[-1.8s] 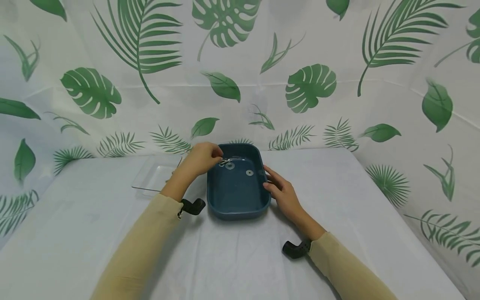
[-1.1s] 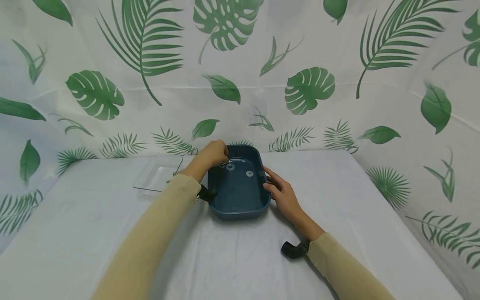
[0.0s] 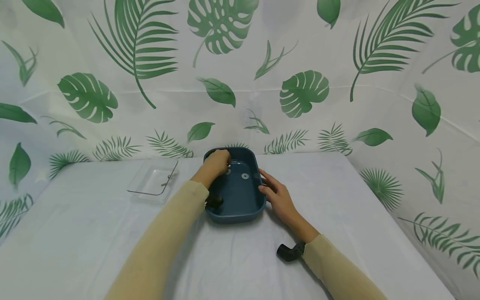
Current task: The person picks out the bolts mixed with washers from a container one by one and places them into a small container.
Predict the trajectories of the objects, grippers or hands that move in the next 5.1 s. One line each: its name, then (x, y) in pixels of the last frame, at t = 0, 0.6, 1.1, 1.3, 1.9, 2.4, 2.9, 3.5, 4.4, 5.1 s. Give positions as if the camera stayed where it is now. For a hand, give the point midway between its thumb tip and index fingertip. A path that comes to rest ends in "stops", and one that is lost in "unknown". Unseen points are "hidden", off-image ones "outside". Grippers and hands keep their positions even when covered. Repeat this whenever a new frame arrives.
thick silver bolt: hidden (230, 169) (234, 153) (230, 153) (202, 164) (182, 161) (153, 157) (152, 168) (159, 175) (160, 177)
left hand: (239, 167) (239, 169) (241, 155) (239, 154) (213, 163) (194, 161) (164, 157) (164, 167) (168, 174) (168, 175)

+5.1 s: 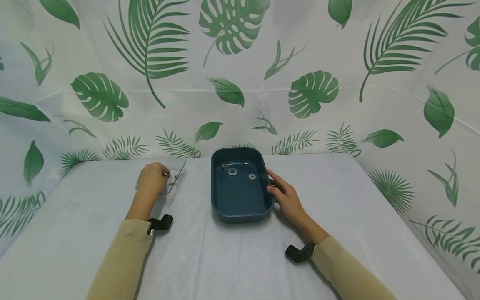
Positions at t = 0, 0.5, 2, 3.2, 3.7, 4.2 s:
left hand: (176, 174) (179, 175) (180, 172) (243, 162) (242, 165) (243, 167)

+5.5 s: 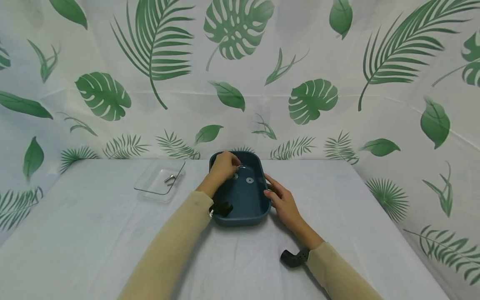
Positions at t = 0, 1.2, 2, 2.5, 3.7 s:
thin small metal bolt: (239, 167) (216, 167) (183, 162) (177, 170) hidden
left hand: (247, 165) (226, 165) (193, 160) (186, 167) unknown

